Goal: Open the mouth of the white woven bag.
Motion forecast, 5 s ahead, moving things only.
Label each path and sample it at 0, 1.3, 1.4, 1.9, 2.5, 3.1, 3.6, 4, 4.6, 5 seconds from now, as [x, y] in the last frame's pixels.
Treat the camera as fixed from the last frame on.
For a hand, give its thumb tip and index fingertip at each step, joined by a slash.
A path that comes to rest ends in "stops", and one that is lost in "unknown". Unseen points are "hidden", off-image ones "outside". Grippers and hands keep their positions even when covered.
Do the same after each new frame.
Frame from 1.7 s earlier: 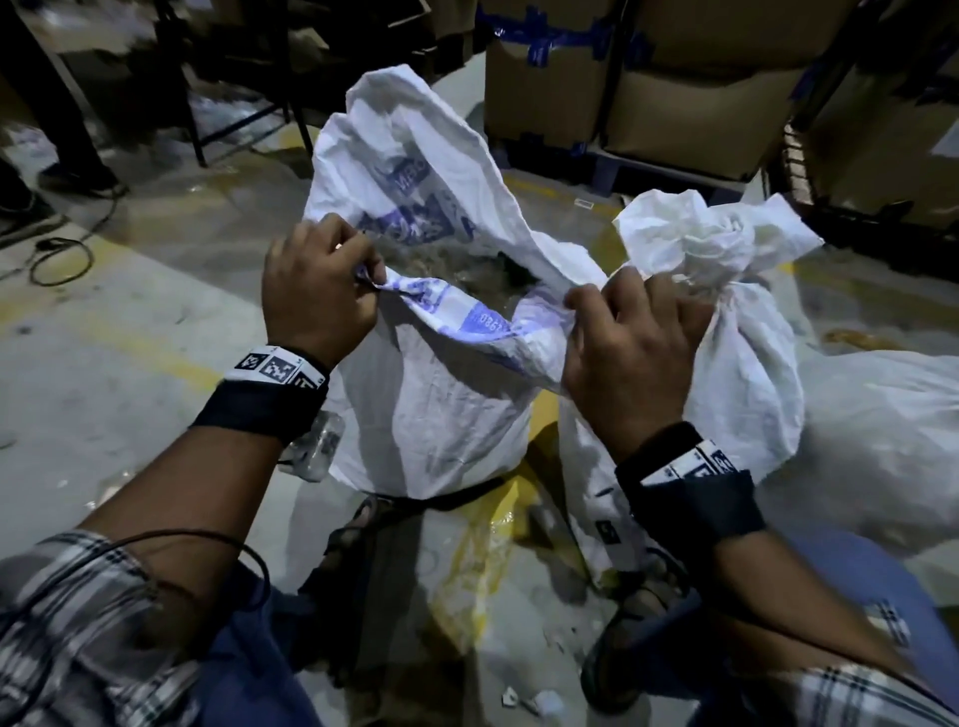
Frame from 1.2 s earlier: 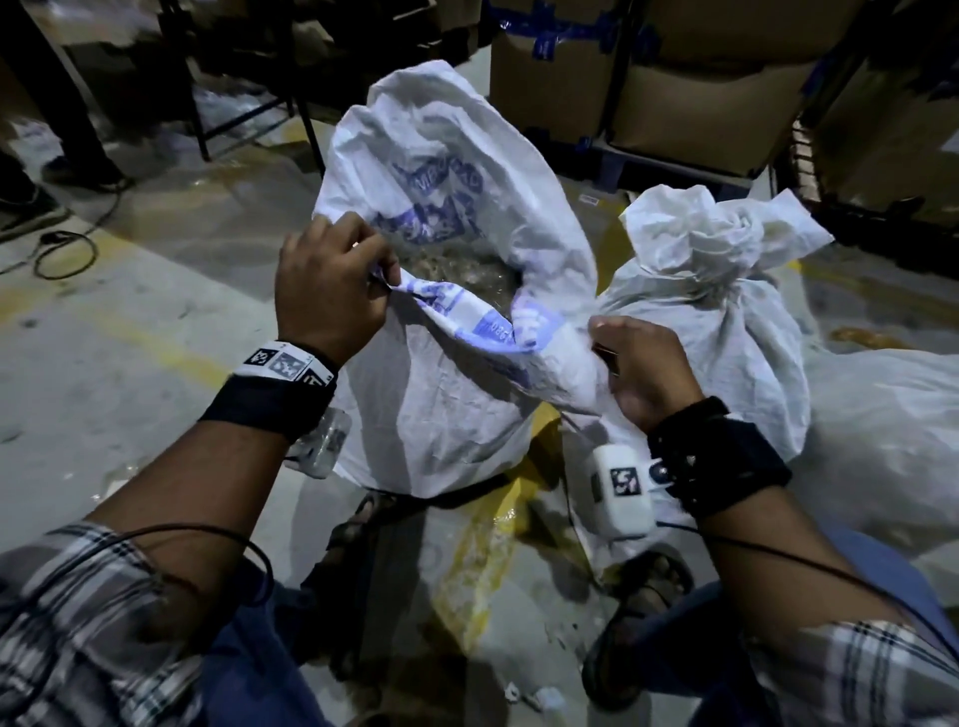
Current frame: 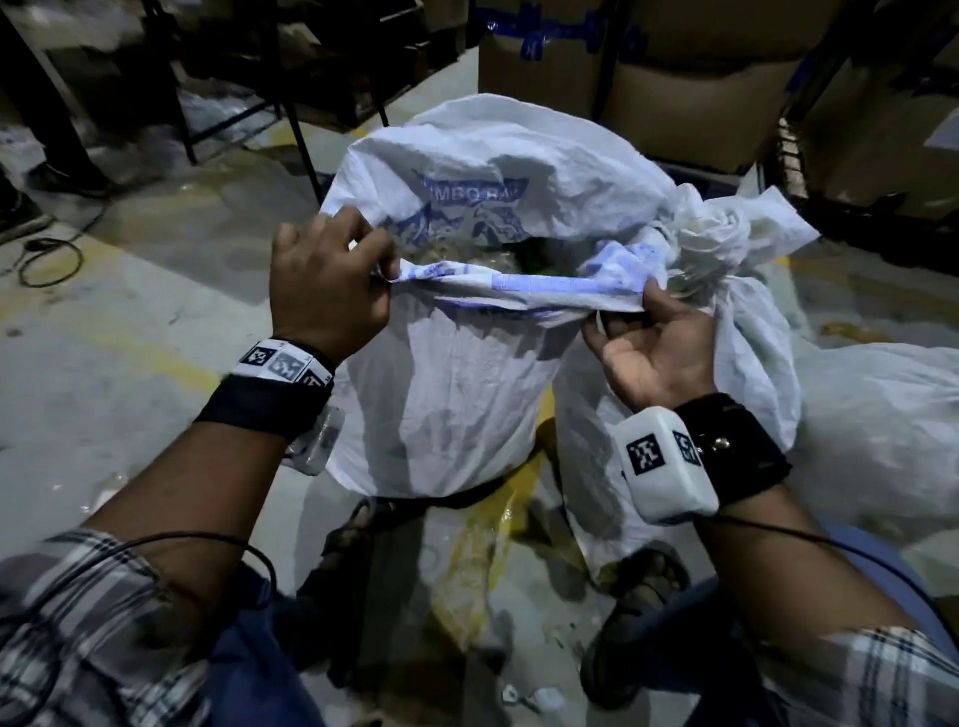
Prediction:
white woven bag with blue print: [465, 300] [449, 317] [447, 324] [461, 317] [463, 334] [459, 326] [460, 334] [472, 328] [463, 334] [474, 337]
left hand: [373, 269]/[377, 267] [469, 350]/[497, 340] [464, 346]/[497, 344] [420, 293]/[440, 285] [447, 336]/[443, 287] [409, 308]/[384, 286] [398, 312]/[401, 295] [387, 302]/[387, 287] [394, 304]/[386, 293] [377, 313]/[388, 278]
right hand: [637, 279]/[619, 265] [608, 289]/[613, 253] [589, 288]/[593, 254] [612, 315]/[568, 304] [601, 313]/[593, 270] [619, 307]/[603, 279] [597, 292]/[615, 323] [634, 306]/[606, 292] [605, 321]/[600, 339] [631, 317]/[608, 294]

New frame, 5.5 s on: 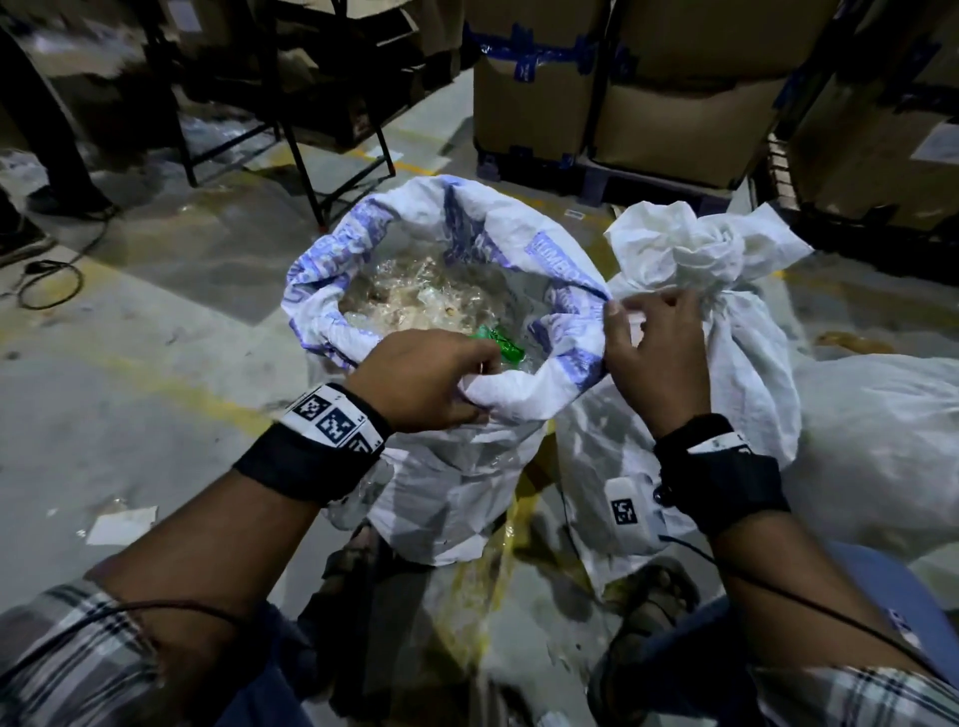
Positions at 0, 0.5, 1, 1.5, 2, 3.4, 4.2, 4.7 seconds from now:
white woven bag with blue print: [450, 345] [460, 361] [484, 394] [469, 424] [487, 436] [467, 527] [459, 518] [446, 451]
left hand: [489, 416]/[492, 371] [505, 444]/[506, 418] [513, 395]/[499, 361] [504, 338]/[505, 327] [532, 344]/[529, 287] [524, 331]/[493, 322] [504, 329]/[480, 323] [454, 284]/[429, 277]
right hand: [621, 311]/[627, 303] [610, 335]/[606, 347] [614, 366]/[599, 374] [593, 417]/[592, 438] [611, 365]/[591, 370] [578, 379]/[563, 384] [573, 356]/[564, 367] [567, 417]/[543, 414]

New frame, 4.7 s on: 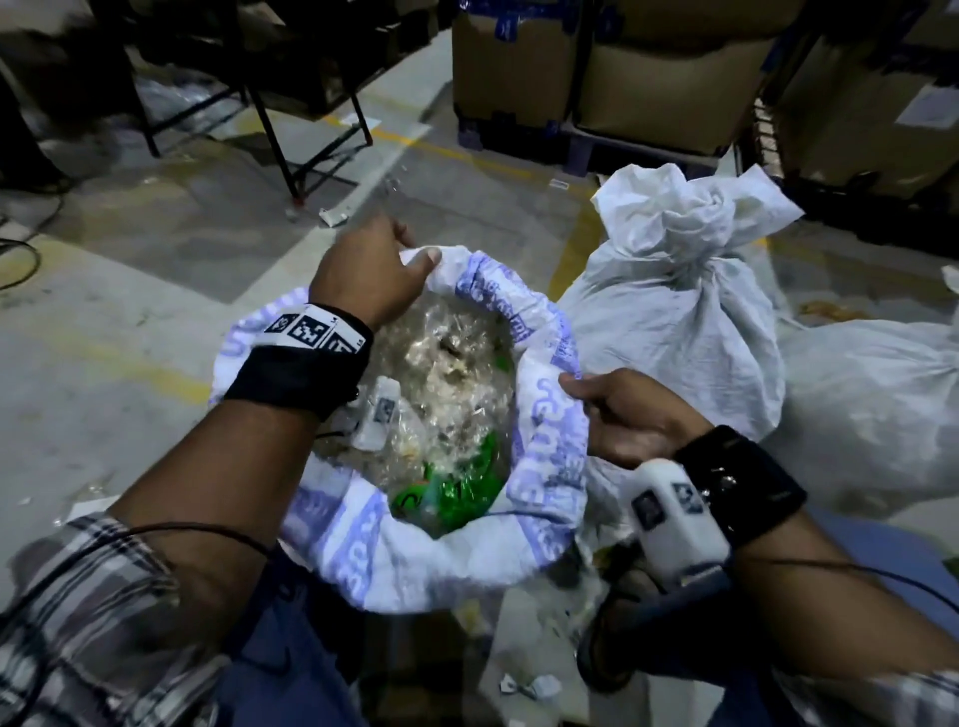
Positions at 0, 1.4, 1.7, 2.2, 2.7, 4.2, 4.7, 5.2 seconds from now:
white woven bag with blue print: [432, 427] [437, 366] [447, 366] [454, 373] [443, 371] [486, 381] [487, 389] [493, 384]
left hand: [435, 252]/[408, 245] [440, 332]/[456, 314] [456, 352]/[475, 322] [464, 353]/[473, 314] [376, 304]/[364, 297] [407, 297]/[405, 281] [381, 272]/[365, 259] [379, 247]/[362, 273]
right hand: [556, 389]/[531, 386] [541, 352]/[524, 299] [520, 389]/[514, 325] [535, 371]/[550, 350] [527, 399]/[529, 363] [491, 423]/[486, 377] [478, 444]/[464, 413] [494, 440]/[480, 402]

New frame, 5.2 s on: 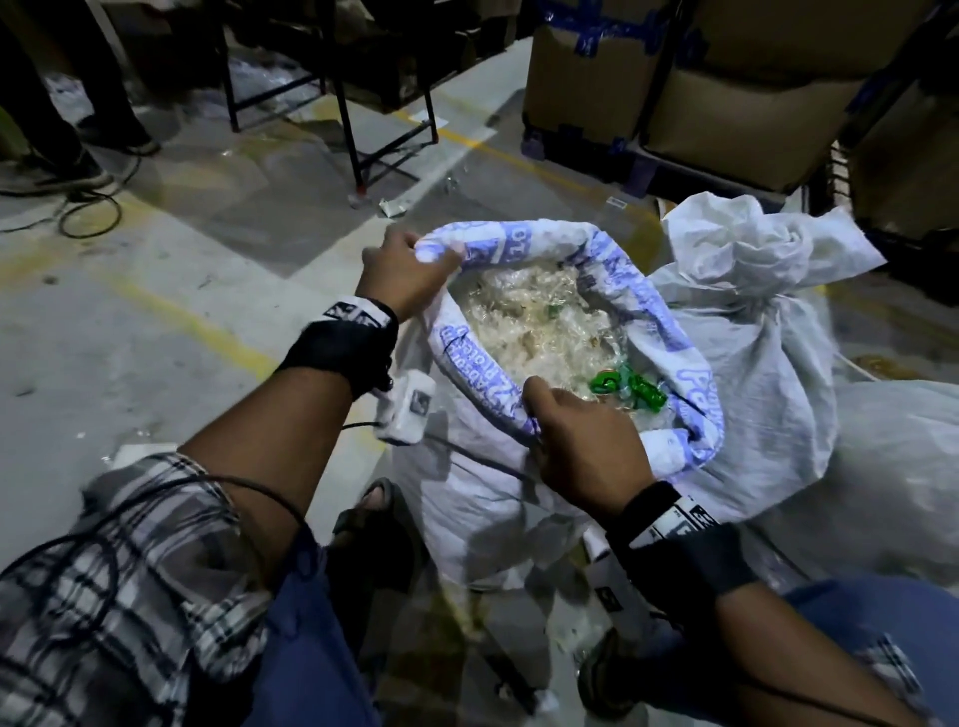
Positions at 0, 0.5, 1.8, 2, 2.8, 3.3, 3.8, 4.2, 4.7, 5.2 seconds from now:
white woven bag with blue print: [547, 390] [536, 408] [522, 423] [520, 432] [464, 405] [472, 407] [490, 366] [465, 268] [419, 286] [411, 279]
left hand: [455, 242]/[432, 265] [437, 278]/[420, 306] [433, 291]/[434, 296] [443, 282]/[450, 297] [393, 287]/[388, 285] [367, 308]/[342, 303] [386, 251]/[387, 274] [383, 191]/[385, 197] [376, 268]/[370, 276] [444, 236]/[426, 199]
right hand: [541, 445]/[533, 406] [519, 423]/[530, 420] [678, 349]/[662, 319] [653, 350]/[640, 359] [556, 427]/[560, 424] [552, 394]/[570, 391] [574, 394]/[554, 376] [552, 283]/[549, 264] [472, 276]/[471, 280] [505, 274]/[511, 273]

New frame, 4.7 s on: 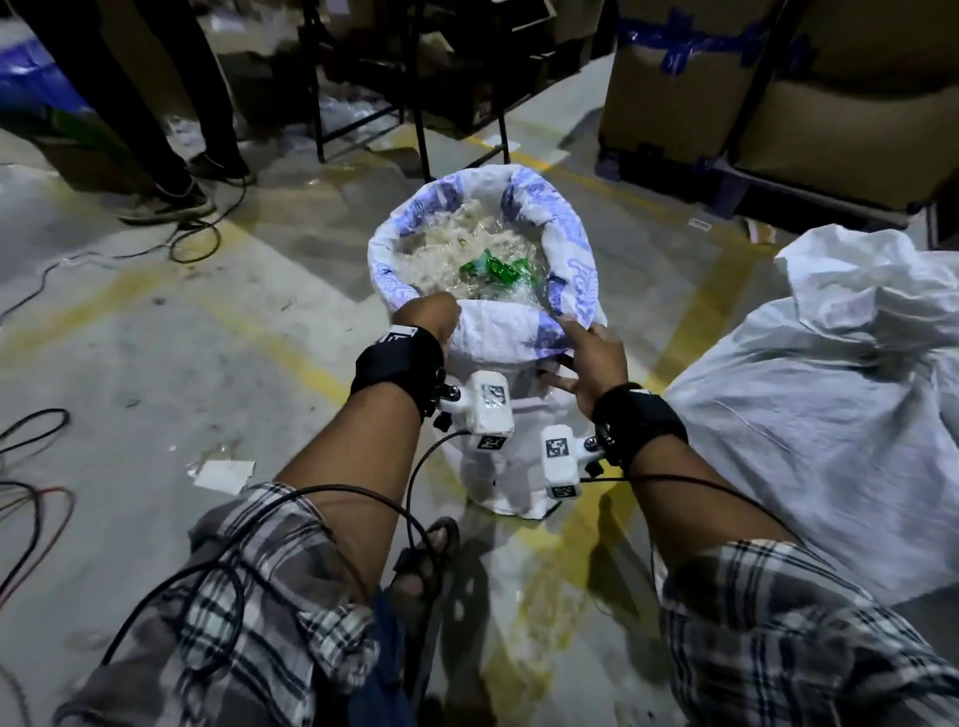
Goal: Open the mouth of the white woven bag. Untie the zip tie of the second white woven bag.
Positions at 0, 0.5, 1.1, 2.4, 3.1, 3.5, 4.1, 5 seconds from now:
white woven bag with blue print: [494, 322] [489, 319] [520, 304] stops
plain white woven bag with tied neck: [817, 420] [817, 420] [817, 420] [823, 544] [806, 541] [822, 547] [826, 567] [825, 555]
white zip tie: hidden hidden hidden [916, 483] [910, 459] [933, 457] [914, 473] [912, 479]
left hand: [456, 309]/[448, 315] [533, 280]/[515, 241] [861, 410]/[866, 417] [835, 432]/[833, 425] [831, 410]/[861, 363] [824, 447]/[864, 428] [840, 472]/[852, 473] [851, 470]/[837, 468]
right hand: [557, 320]/[555, 322] [595, 320]/[600, 317] [927, 459]/[946, 443] [910, 496]/[929, 488] [878, 445]/[869, 455] [919, 454]/[912, 458] [900, 462]/[889, 469] [883, 468]/[887, 477]

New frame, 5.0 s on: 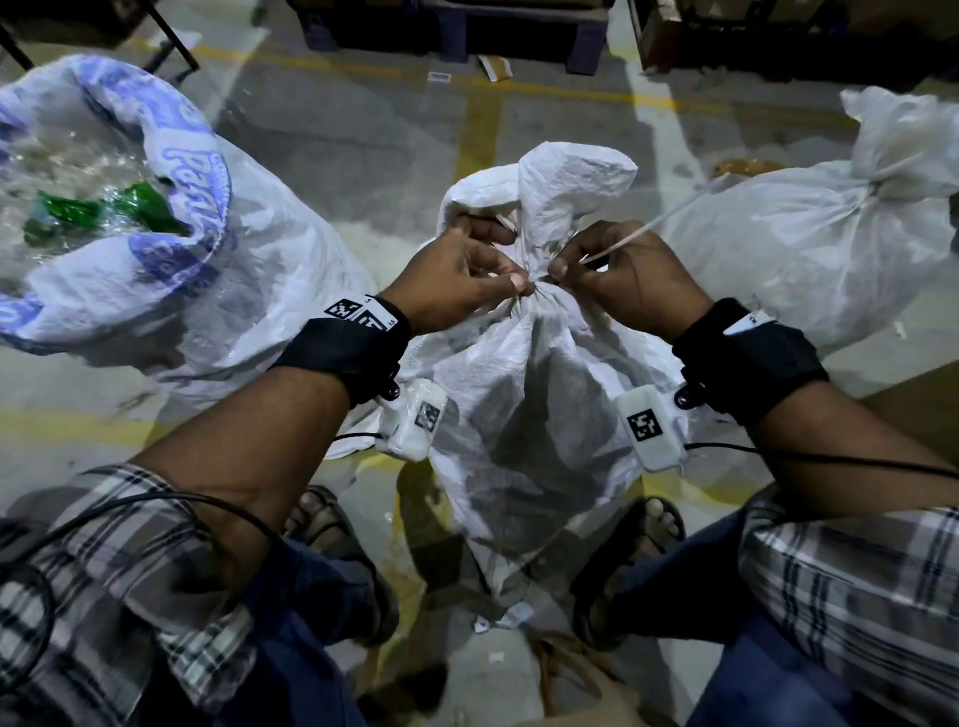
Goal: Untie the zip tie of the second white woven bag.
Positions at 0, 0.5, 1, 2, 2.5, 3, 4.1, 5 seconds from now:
white zip tie: [572, 267] [567, 271] [541, 261] [500, 279] [504, 287] [502, 289] [507, 288] [552, 254]
left hand: [526, 281]/[523, 284] [521, 281]/[518, 283] [512, 277]/[511, 279] [517, 297]/[520, 291] [519, 304]/[518, 297] [519, 304]/[521, 297] [498, 296]/[492, 276] [515, 273]/[517, 270]
right hand: [551, 267]/[556, 274] [546, 271]/[550, 280] [527, 293]/[517, 267] [529, 293]/[526, 293] [529, 302]/[546, 308] [535, 303]/[536, 307] [524, 302]/[521, 300] [556, 238]/[549, 264]

